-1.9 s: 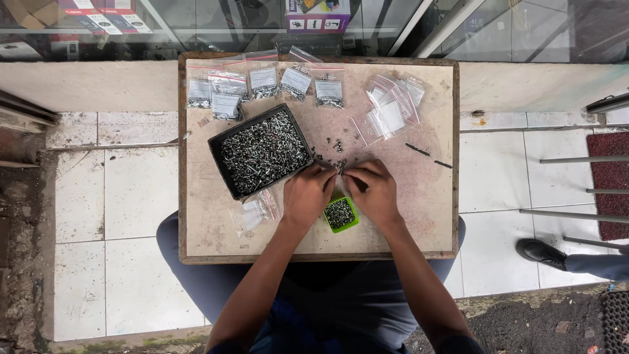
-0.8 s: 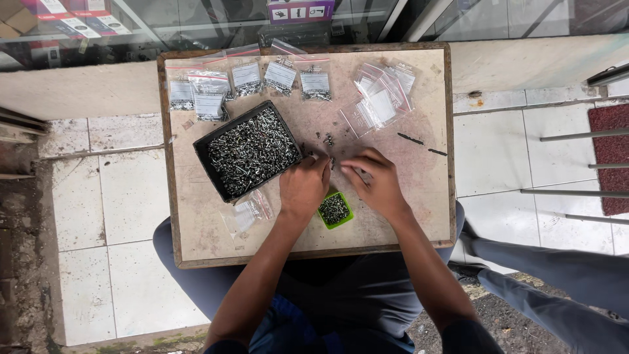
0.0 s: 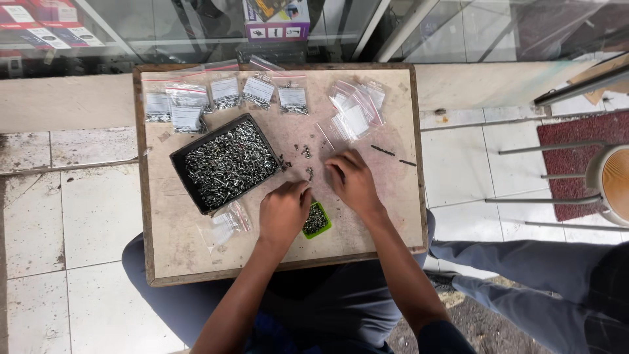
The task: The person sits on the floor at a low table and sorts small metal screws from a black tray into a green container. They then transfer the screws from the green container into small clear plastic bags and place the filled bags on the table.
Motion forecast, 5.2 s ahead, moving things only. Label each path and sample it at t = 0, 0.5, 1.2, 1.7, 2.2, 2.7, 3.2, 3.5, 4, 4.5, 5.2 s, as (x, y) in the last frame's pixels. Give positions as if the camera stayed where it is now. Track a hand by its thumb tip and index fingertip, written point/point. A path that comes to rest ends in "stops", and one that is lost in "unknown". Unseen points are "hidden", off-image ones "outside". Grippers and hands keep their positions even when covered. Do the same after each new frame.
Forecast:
left hand: (307, 191)/(306, 186) (312, 213)/(313, 209) (304, 174)/(304, 171) (314, 221)/(311, 218) (318, 177)/(317, 168) (314, 174)/(311, 178) (322, 194)/(321, 188) (305, 233)/(312, 216) (286, 193)/(286, 184) (290, 189)/(291, 185) (293, 188)/(295, 183)
right hand: (329, 165)/(325, 164) (313, 185)/(317, 177) (324, 184)/(322, 172) (319, 172)/(316, 168) (317, 215)/(314, 207) (325, 192)/(321, 179) (333, 190)/(330, 178) (317, 179)/(318, 163) (312, 211)/(306, 203) (297, 186)/(293, 182) (317, 196)/(315, 191)

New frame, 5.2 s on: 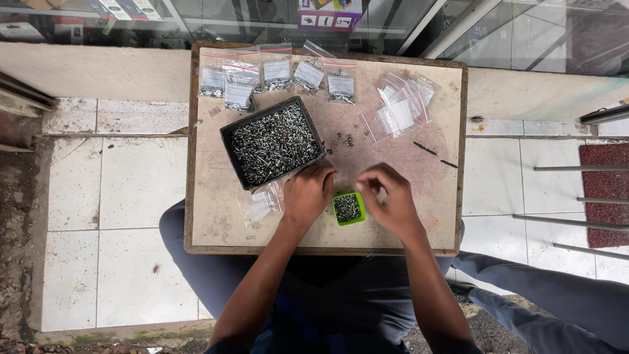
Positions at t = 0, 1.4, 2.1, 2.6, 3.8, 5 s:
small green container: (348, 208) (348, 208) (348, 208) (348, 208) (344, 204) (342, 187)
left hand: (331, 175)/(333, 170) (326, 176)/(333, 171) (336, 174)/(329, 159) (337, 169)/(335, 159) (345, 216)/(354, 187) (333, 195)/(336, 190)
right hand: (358, 184)/(356, 179) (348, 152)/(345, 144) (349, 160)/(346, 154) (352, 164)/(348, 154) (345, 161)/(345, 149) (357, 185)/(353, 179)

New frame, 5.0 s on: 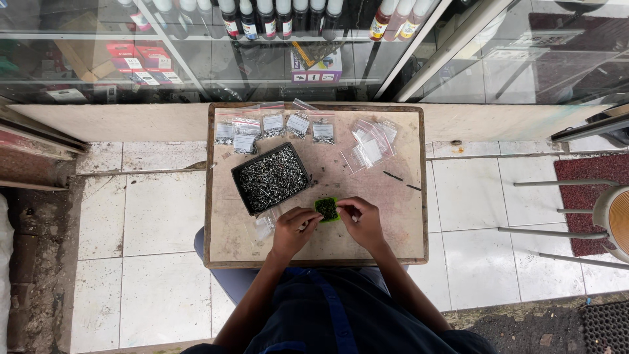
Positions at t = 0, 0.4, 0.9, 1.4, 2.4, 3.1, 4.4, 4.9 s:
left hand: (319, 216)/(322, 212) (325, 194)/(326, 188) (331, 187)/(329, 187) (336, 193)/(339, 192) (306, 199)/(308, 192) (313, 193)/(315, 189) (311, 195)/(315, 189) (314, 199)/(316, 193)
right hand: (338, 208)/(336, 203) (338, 190)/(338, 179) (339, 188)/(336, 185) (343, 189)/(341, 186) (346, 201)/(345, 196) (340, 189)/(338, 181) (333, 195)/(334, 188) (329, 190)/(327, 181)

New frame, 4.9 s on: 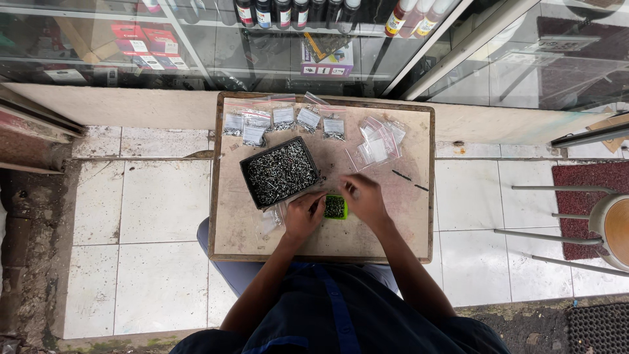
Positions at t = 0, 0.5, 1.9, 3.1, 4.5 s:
right hand: (339, 187)/(338, 178) (327, 177)/(330, 173) (323, 179)/(318, 172) (346, 183)/(350, 181) (349, 191)/(347, 181)

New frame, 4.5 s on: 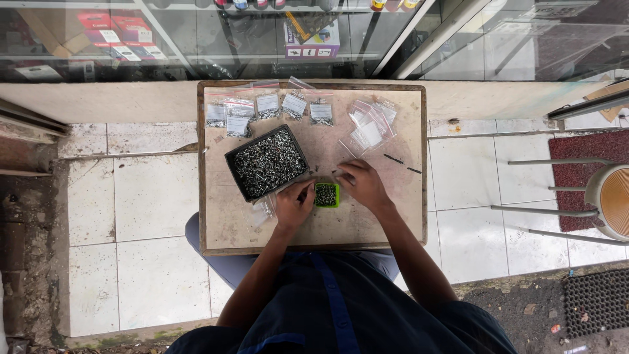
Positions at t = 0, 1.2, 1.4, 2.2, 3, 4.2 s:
clear plastic zip bag: (262, 209) (262, 209) (262, 209) (262, 209) (262, 213) (313, 223)
left hand: (310, 183)/(314, 177) (314, 179)/(312, 174) (307, 186)/(304, 180) (299, 194)/(296, 192) (269, 222)/(256, 196) (314, 225)/(305, 228)
right hand: (339, 176)/(336, 167) (322, 171)/(322, 170) (324, 168)/(323, 166) (333, 172)/(328, 164) (318, 149)/(317, 146) (303, 234)/(306, 198)

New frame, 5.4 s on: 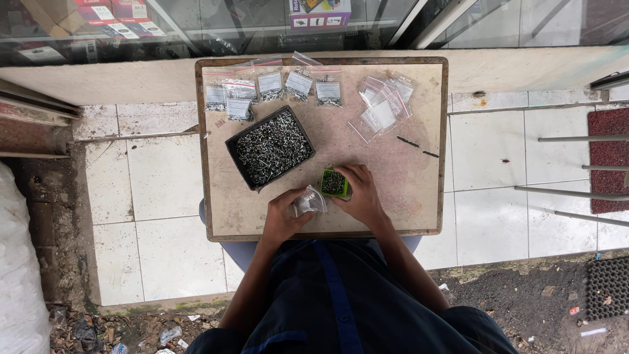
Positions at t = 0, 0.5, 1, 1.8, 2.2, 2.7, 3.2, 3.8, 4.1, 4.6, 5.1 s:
small green container: (334, 183) (340, 187) (341, 189) (341, 190) (342, 186) (346, 173) (348, 162) (349, 154) (347, 149) (343, 146) (343, 139)
clear plastic zip bag: (309, 203) (312, 200) (318, 200) (320, 201) (325, 196) (329, 186) (336, 177) (341, 169) (341, 167) stops
left hand: (316, 210)/(308, 189) (317, 208)/(313, 187) (320, 207)/(317, 189) (322, 209)/(319, 193) (333, 202)/(326, 185) (341, 189)/(331, 172) (352, 179)/(337, 163) (354, 172)/(338, 158) (355, 168)/(338, 154) (354, 166)/(335, 152) (353, 165)/(334, 150)
right hand: (328, 193)/(333, 165) (336, 196)/(338, 169) (339, 195)/(338, 171) (341, 196)/(334, 176) (346, 191)/(333, 174) (350, 177)/(340, 164) (358, 167)/(343, 160) (365, 160)/(345, 154) (368, 158)/(345, 155) (367, 160)/(339, 156) (365, 150)/(335, 146)

